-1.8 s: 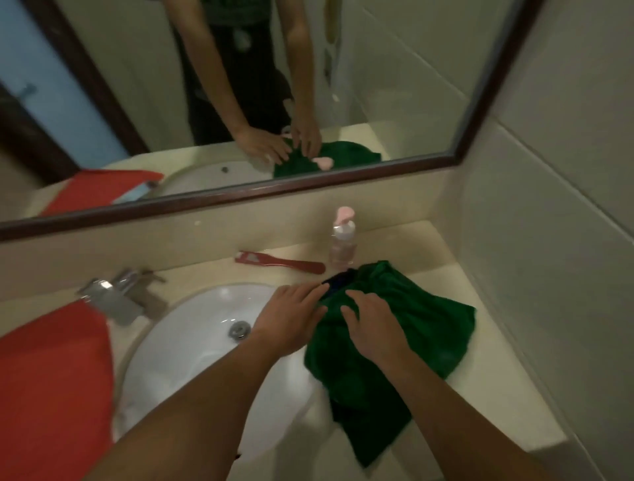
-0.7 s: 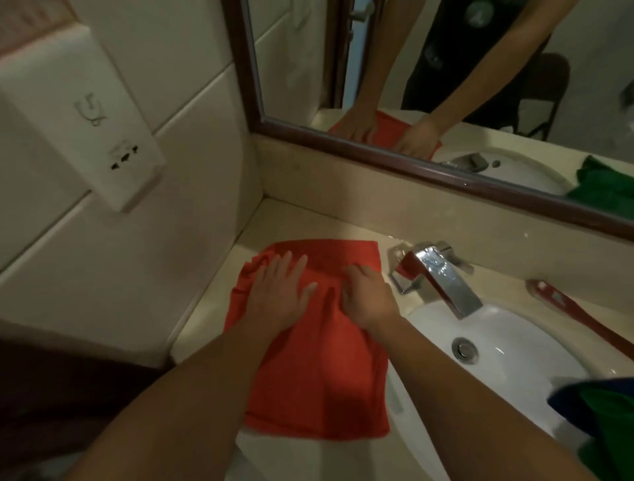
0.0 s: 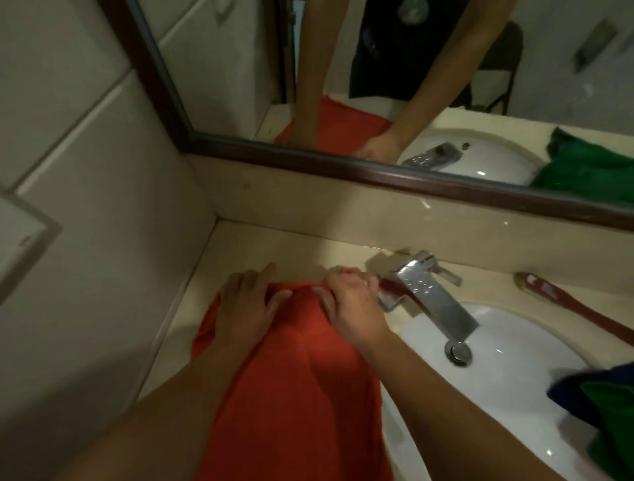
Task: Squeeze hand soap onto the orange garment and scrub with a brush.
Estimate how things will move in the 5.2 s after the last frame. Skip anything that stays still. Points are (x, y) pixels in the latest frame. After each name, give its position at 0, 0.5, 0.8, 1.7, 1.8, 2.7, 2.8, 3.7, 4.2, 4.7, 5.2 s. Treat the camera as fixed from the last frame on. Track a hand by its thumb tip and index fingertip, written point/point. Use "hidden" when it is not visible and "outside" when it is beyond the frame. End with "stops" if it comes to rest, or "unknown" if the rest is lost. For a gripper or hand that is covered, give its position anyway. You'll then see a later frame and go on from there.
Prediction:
orange garment: (295, 387) outside outside outside outside outside outside outside outside outside (605, 473)
left hand: (290, 289)/(271, 271) (497, 334)/(473, 284) outside outside outside outside outside outside outside outside (501, 353)/(481, 322)
right hand: (318, 285)/(326, 293) (533, 360)/(518, 360) outside outside outside outside outside outside outside outside (560, 364)/(570, 341)

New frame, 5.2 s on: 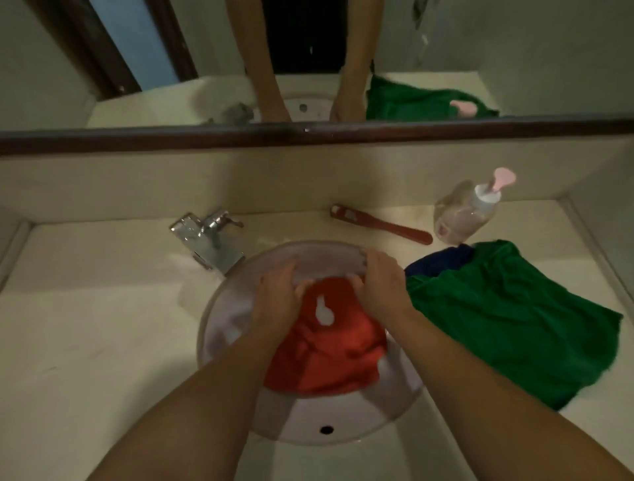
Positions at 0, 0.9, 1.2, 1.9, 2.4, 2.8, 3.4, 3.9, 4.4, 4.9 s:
orange garment: (327, 342) (332, 332) (317, 344) (309, 336) (317, 334) stops
red-handled scrub brush: (381, 224) (365, 229) (336, 285) (301, 303) (357, 298) (355, 300) (316, 296) (352, 299) (317, 297) (303, 306)
left hand: (308, 280)/(295, 258) (318, 283)/(310, 267) (311, 315)/(311, 296) (286, 314)/(279, 292) (287, 312)/(280, 290) stops
right hand: (350, 274)/(363, 254) (364, 238)/(371, 239) (343, 294)/(351, 282) (319, 318)/(316, 299) (370, 314)/(373, 301) (368, 314)/(371, 301) (322, 313)/(320, 298) (359, 314)/(361, 305) (322, 314)/(322, 304) (321, 324)/(319, 307)

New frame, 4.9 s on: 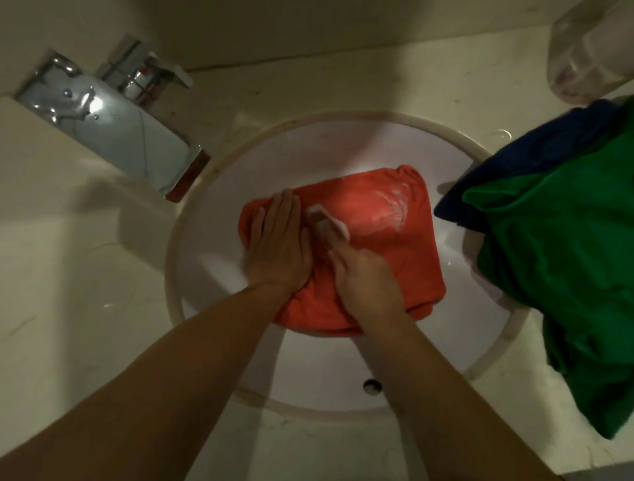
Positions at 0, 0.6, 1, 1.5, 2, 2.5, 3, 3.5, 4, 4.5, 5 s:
orange garment: (337, 252) (345, 246) (341, 249) (339, 240) (336, 243) (335, 249) (340, 246) (349, 238) (341, 246) stops
red-handled scrub brush: (327, 230) (384, 202) (404, 209) (316, 250) (323, 244) (398, 220) (403, 202) (331, 248) (351, 243) (414, 236) (384, 251)
left hand: (300, 227)/(287, 197) (310, 239)/(297, 210) (297, 260)/(278, 231) (290, 253)/(279, 218) (290, 256)/(274, 224) (296, 256)/(276, 223) (295, 254)/(276, 223) (302, 255)/(284, 228) (307, 260)/(293, 226) (304, 247)/(290, 214) (303, 249)/(290, 216)
right hand: (350, 247)/(344, 222) (375, 220)/(370, 188) (395, 226)/(386, 203) (329, 268)/(313, 242) (346, 257)/(333, 229) (402, 233)/(398, 210) (398, 216)/(394, 202) (339, 272)/(321, 237) (378, 257)/(370, 236) (425, 249)/(423, 235) (375, 288)/(370, 261)

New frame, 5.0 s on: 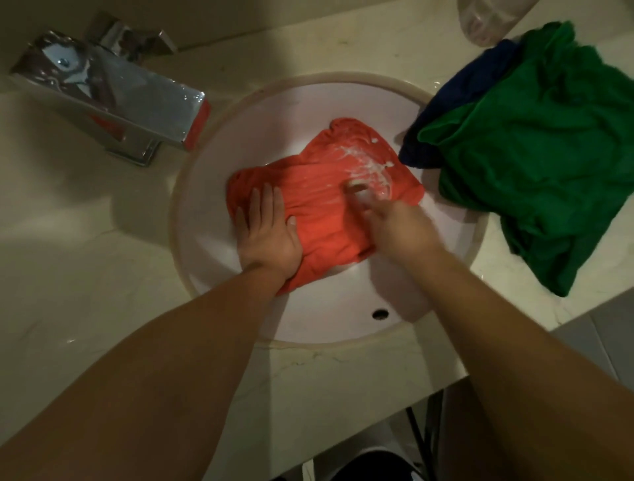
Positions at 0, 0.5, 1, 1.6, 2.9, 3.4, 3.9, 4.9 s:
orange garment: (323, 206) (326, 204) (325, 205) (330, 195) (330, 205) stops
red-handled scrub brush: (364, 198) (350, 220) (390, 198) (318, 208) (379, 172) (354, 166) (325, 175) (371, 180)
right hand: (363, 231)/(353, 211) (358, 232)/(347, 213) (392, 201)/(386, 198) (339, 214)/(332, 201) (387, 180)/(382, 165) (344, 185)/(336, 169) (333, 193)/(322, 176) (379, 193)/(370, 174)

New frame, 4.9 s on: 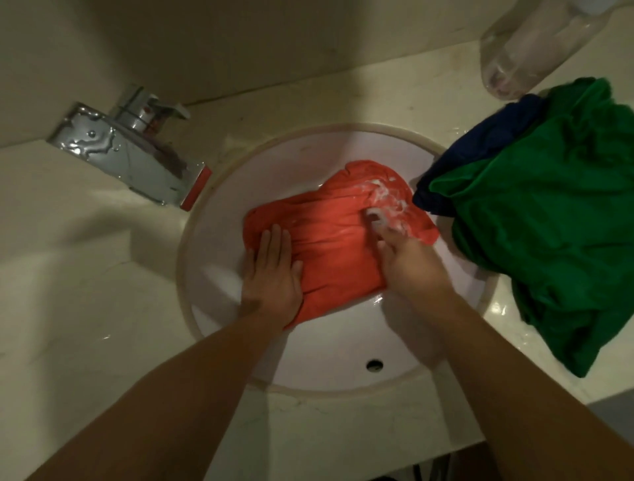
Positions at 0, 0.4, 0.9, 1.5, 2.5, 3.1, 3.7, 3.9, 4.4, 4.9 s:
orange garment: (335, 242) (337, 241) (336, 235) (337, 235) (342, 231) stops
red-handled scrub brush: (379, 224) (379, 249) (345, 268) (399, 251) (326, 257) (399, 229) (348, 262) (389, 257) (402, 245) (377, 233)
left hand: (293, 259)/(277, 235) (296, 263)/(278, 237) (304, 265)/(296, 234) stops
right hand: (386, 239)/(380, 218) (381, 260)/(372, 243) (349, 287)/(339, 260) (400, 267)/(392, 247) (343, 272)/(327, 252) (403, 241)/(392, 220) (363, 293)/(344, 255) (414, 299)/(395, 261) (405, 268)/(402, 249) (372, 260)/(365, 243)

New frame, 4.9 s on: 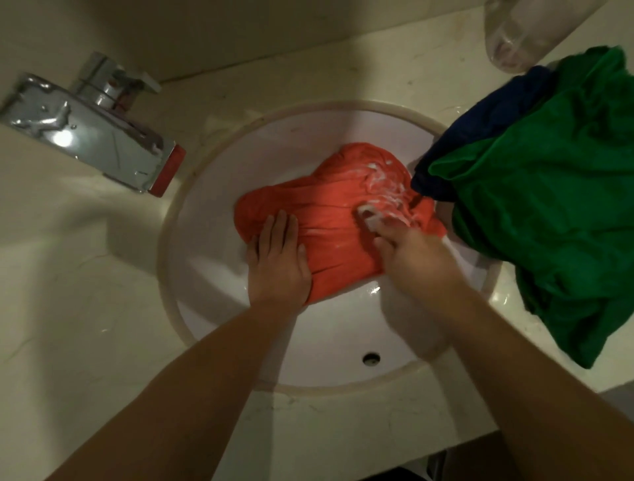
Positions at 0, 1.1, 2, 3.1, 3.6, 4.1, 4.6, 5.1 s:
orange garment: (337, 220) (333, 240) (336, 240) (349, 235) (341, 247) (346, 227) (381, 141) (350, 292)
red-handled scrub brush: (373, 220) (369, 182) (370, 184) (395, 41) (403, 45) stops
left hand: (297, 247)/(288, 220) (292, 237)/(279, 210) (293, 237)/(279, 209) (305, 212)/(286, 189) (299, 214)/(273, 189) (314, 163)/(269, 109) (331, 173)/(286, 75) (343, 244)/(303, 182)
right hand: (368, 248)/(361, 231) (373, 199)/(365, 185) (358, 210)/(350, 183) (372, 59)/(360, 46) (340, 185)/(348, 177) (398, 84)/(403, 99) (526, 39)/(510, 83) (424, 186)/(415, 187)

